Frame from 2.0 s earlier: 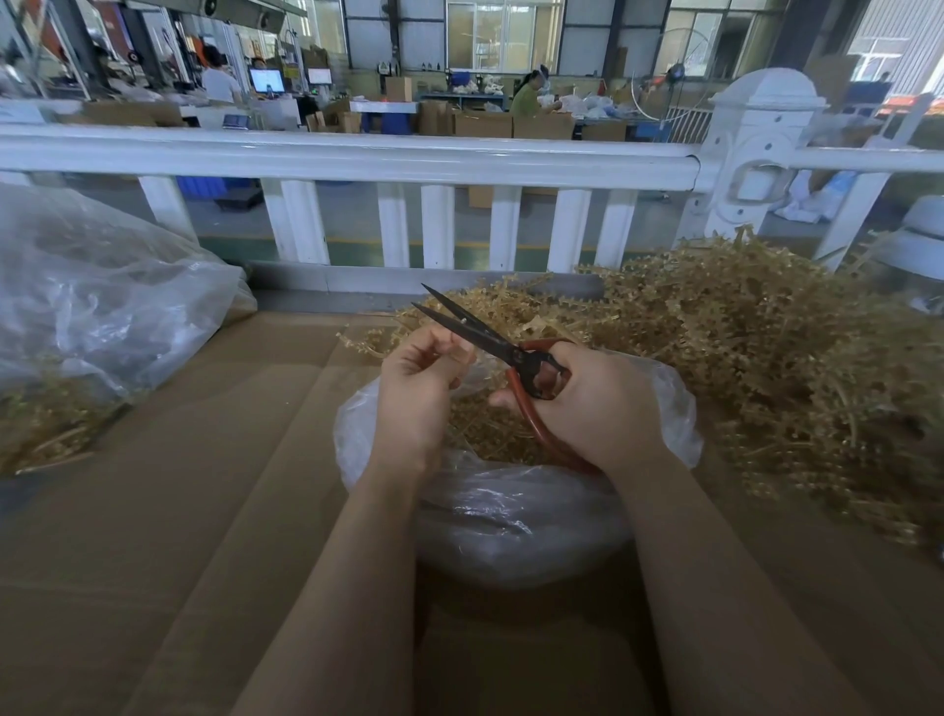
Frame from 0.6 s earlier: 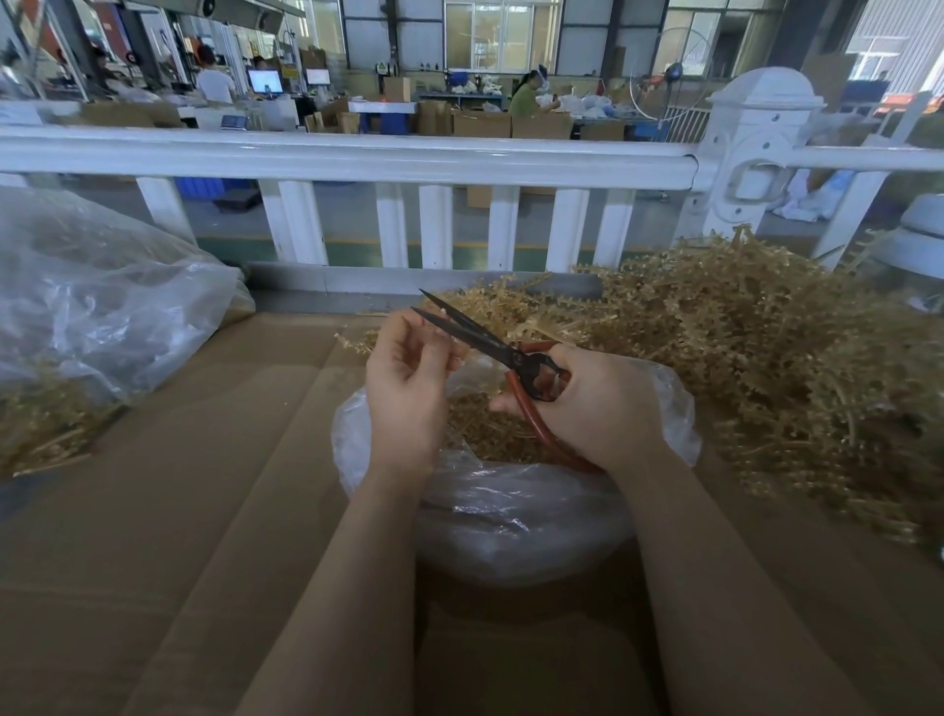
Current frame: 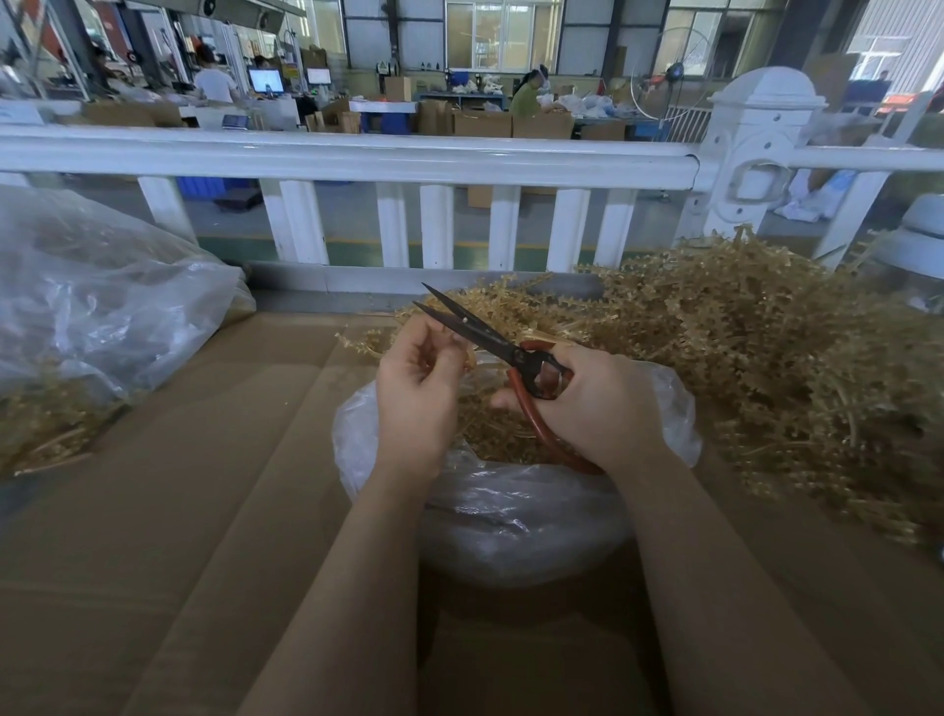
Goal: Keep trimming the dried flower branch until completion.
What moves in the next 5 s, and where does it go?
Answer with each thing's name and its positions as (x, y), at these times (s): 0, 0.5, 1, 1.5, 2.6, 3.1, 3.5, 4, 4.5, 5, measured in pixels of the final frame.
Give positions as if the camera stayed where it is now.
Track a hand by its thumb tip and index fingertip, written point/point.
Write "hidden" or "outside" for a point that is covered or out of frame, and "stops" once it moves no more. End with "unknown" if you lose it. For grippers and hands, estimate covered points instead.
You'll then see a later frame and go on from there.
red-handled scissors: (521, 359) (536, 332) (549, 320) (592, 296) (557, 305) (566, 300) (537, 337) (520, 361) stops
golden dried flower branch: (454, 341) (469, 351) (484, 361) (506, 352) (491, 335) (471, 347) (425, 329) (419, 328) (420, 329) (426, 340)
left hand: (452, 342)/(459, 351) (432, 338)/(439, 334) (430, 334)/(438, 326) (464, 334)/(472, 342) (485, 339)/(453, 332) (502, 361)/(505, 354) (458, 335)/(444, 326) (451, 340)/(433, 346) (455, 341)/(437, 351) (476, 348)/(468, 352)
right hand: (487, 394)/(524, 379) (504, 362)/(515, 377) (509, 353)/(522, 354) (527, 340)/(556, 339) (506, 363)/(534, 354) (509, 350)/(541, 348) (505, 372)/(528, 366) (491, 396)/(522, 380) (493, 395)/(526, 377) (497, 399)/(537, 378)

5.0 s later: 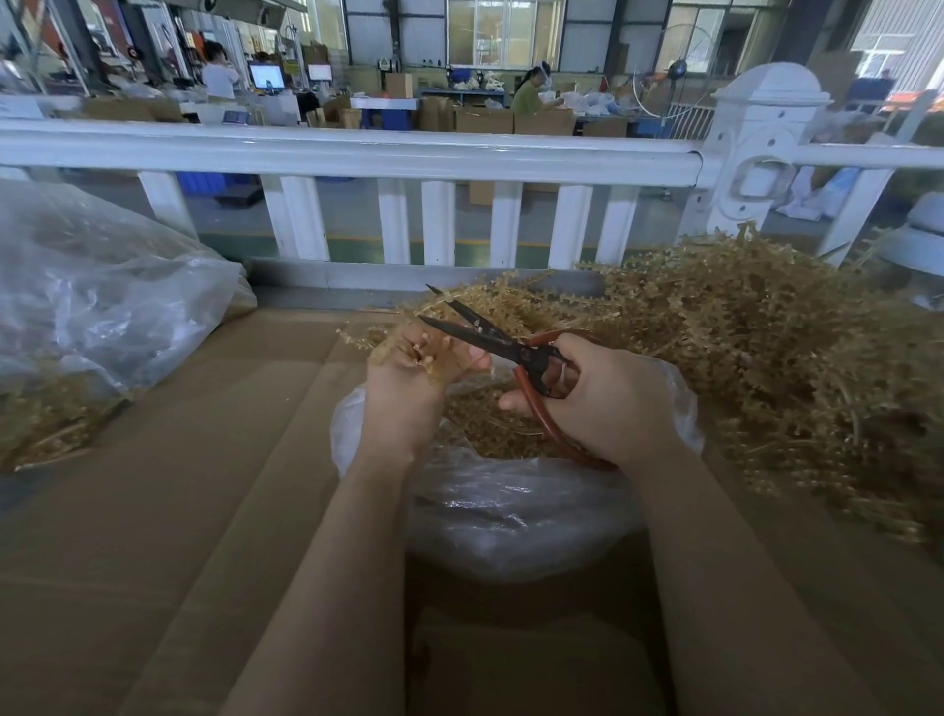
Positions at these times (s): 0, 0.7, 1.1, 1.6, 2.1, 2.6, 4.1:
red-handled scissors: (527, 356) (531, 359) (535, 344) (535, 339) (538, 331) (528, 362) (530, 364)
golden dried flower branch: (428, 337) (410, 321) (436, 329) (481, 362) (489, 361) (441, 335) (454, 337)
left hand: (478, 345)/(470, 348) (441, 332)/(450, 331) (459, 344)/(458, 344) (508, 377)/(505, 375) (489, 355)/(493, 354) (461, 348)/(475, 345) (455, 340)/(460, 342)
right hand: (499, 396)/(539, 375) (498, 393)/(540, 388) (507, 377)/(537, 375) (507, 371)/(528, 381) (507, 365)/(528, 370) (496, 395)/(534, 382) (502, 394)/(542, 394)

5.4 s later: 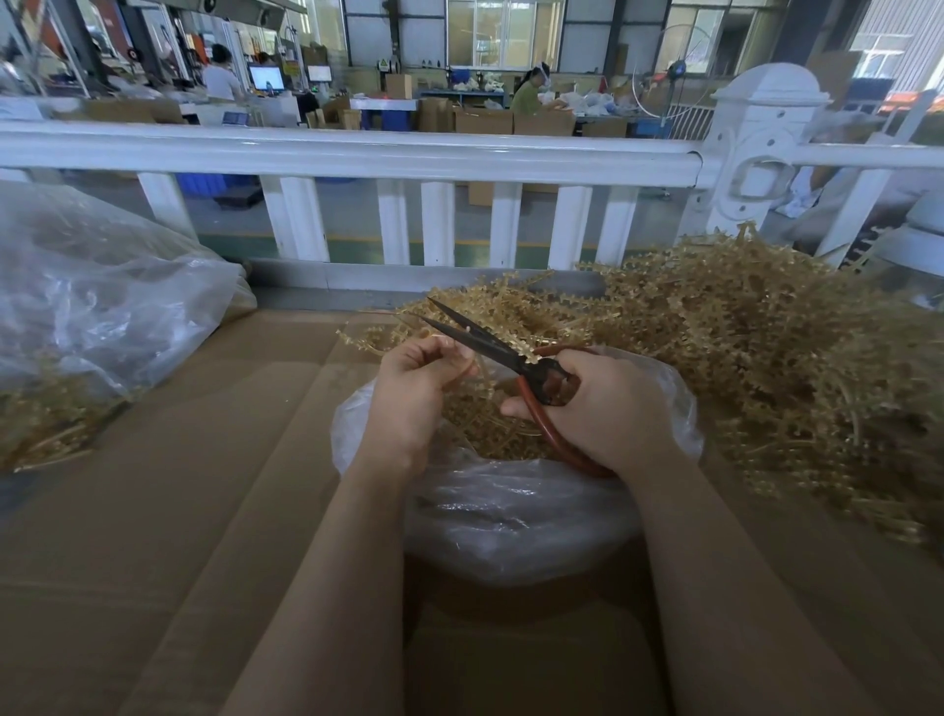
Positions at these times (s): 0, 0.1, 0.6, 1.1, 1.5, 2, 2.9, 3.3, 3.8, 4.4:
red-handled scissors: (528, 369) (529, 369) (529, 369) (529, 365) (529, 366) (530, 361) (570, 313) (585, 309) (605, 304) (604, 301)
golden dried flower branch: (481, 351) (484, 350) (476, 358) (478, 365) (479, 365) (472, 359) (499, 339) (523, 347) (526, 329) (526, 338)
left hand: (467, 356)/(471, 365) (469, 361)/(477, 362) (464, 353)/(471, 341) (475, 353)/(467, 371) (471, 354)/(473, 364) (453, 340)/(458, 352) (464, 332)/(471, 331) (487, 339)/(474, 331) (489, 363)/(470, 310) (498, 374)/(479, 320)
right hand: (505, 402)/(558, 402) (504, 401)/(560, 401) (502, 399)/(553, 402) (501, 396)/(537, 388) (499, 395)/(537, 393) (499, 393)/(544, 396) (532, 344)/(536, 364) (545, 343)/(548, 362) (564, 333)/(565, 350) (559, 328)/(563, 357)

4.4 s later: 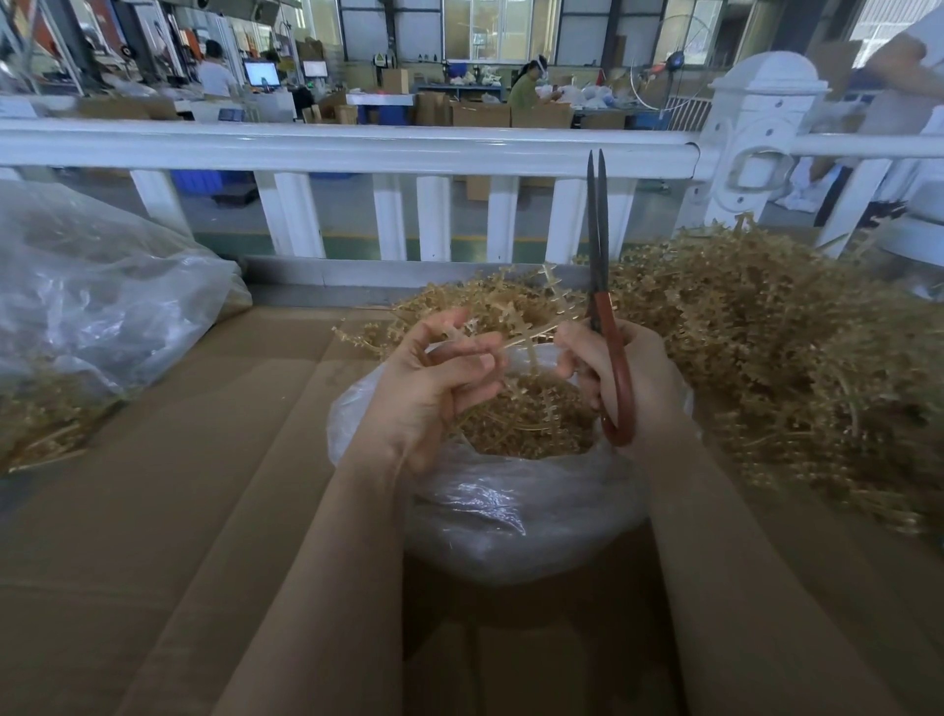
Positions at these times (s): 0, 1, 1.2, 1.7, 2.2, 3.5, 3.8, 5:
red-handled scissors: (602, 294) (602, 289) (573, 301) (516, 357) (519, 356) (523, 351) (522, 348) (531, 313)
golden dried flower branch: (524, 332) (447, 304) (433, 308) (423, 294) (421, 296) (423, 288) (432, 296) (487, 323)
left hand: (496, 368)/(476, 314) (442, 320)/(460, 333) (450, 324)/(462, 331) (446, 323)/(447, 312) (443, 326)/(456, 348) (441, 323)/(451, 341) (446, 326)/(466, 333) (492, 344)/(503, 338)
right hand: (557, 322)/(561, 351) (558, 315)/(564, 339) (533, 330)/(544, 350) (488, 390)/(520, 398) (486, 389)/(528, 386) (491, 378)/(526, 371) (490, 373)/(529, 369) (495, 340)/(506, 365)

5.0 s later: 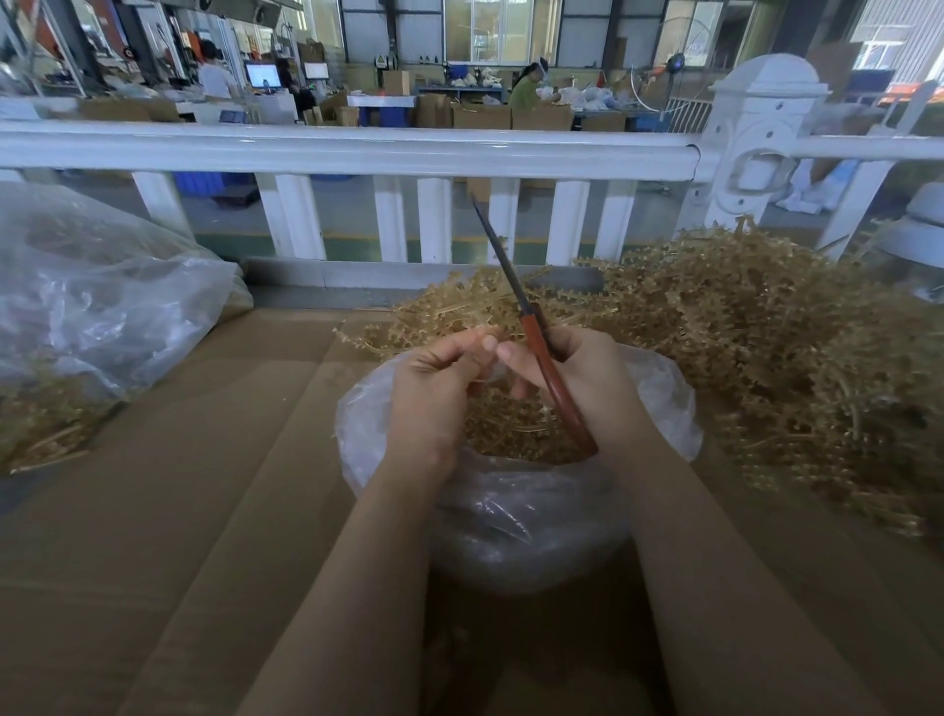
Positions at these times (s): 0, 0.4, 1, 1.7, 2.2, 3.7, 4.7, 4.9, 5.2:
red-handled scissors: (531, 314) (559, 297) (546, 307) (516, 349) (517, 350) (542, 310) (531, 317) (525, 320) (519, 332)
golden dried flower branch: (487, 325) (486, 319) (473, 310) (449, 317) (450, 319) (495, 346) (491, 358) (487, 356) (471, 348)
left hand: (492, 346)/(503, 340) (486, 339)/(449, 324) (463, 325)/(476, 334) (441, 326)/(445, 330) (448, 329)/(446, 329) (480, 334)/(478, 335) (467, 331)/(463, 324) (460, 332)/(455, 329) (460, 328)/(463, 328)
right hand: (495, 341)/(505, 367) (527, 332)/(530, 358) (518, 341)/(531, 370) (483, 382)/(516, 364) (485, 386)/(520, 374) (512, 348)/(522, 366) (508, 354)/(517, 369) (505, 361)/(513, 375) (488, 368)/(514, 375)

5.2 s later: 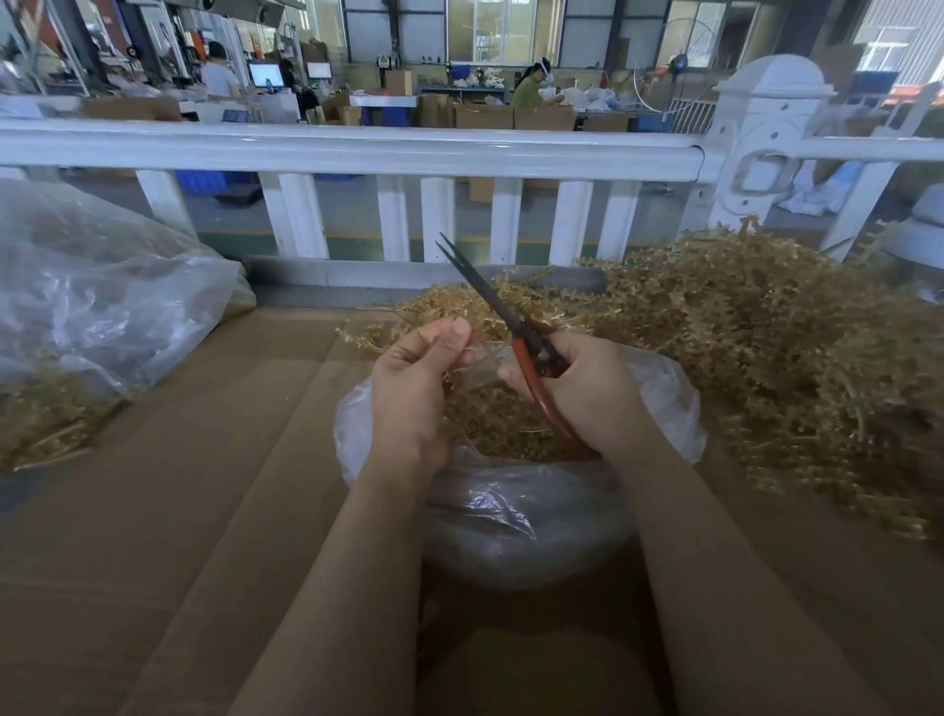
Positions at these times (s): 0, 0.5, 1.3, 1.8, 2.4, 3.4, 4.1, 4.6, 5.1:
red-handled scissors: (524, 332) (522, 348) (519, 348) (520, 347) (521, 352) (537, 333) (590, 296) (611, 295) (638, 288)
golden dried flower branch: (475, 348) (464, 342) (473, 345) (474, 342) (462, 335) (474, 333) (494, 341) (512, 337) (533, 318)
left hand: (465, 328)/(467, 329) (449, 325)/(450, 323) (456, 328)/(465, 324) (459, 327)/(465, 328) (445, 330)/(454, 338) (434, 321)/(437, 324) (438, 325)/(447, 321) (454, 306)/(479, 327) (497, 351)/(502, 339)
right hand: (492, 369)/(517, 375) (489, 380)/(522, 365) (487, 380)/(529, 377) (485, 384)/(535, 386) (490, 389)/(535, 382) (502, 362)/(533, 373) (564, 309)/(548, 338) (560, 326)/(562, 342) (580, 312)/(580, 334)

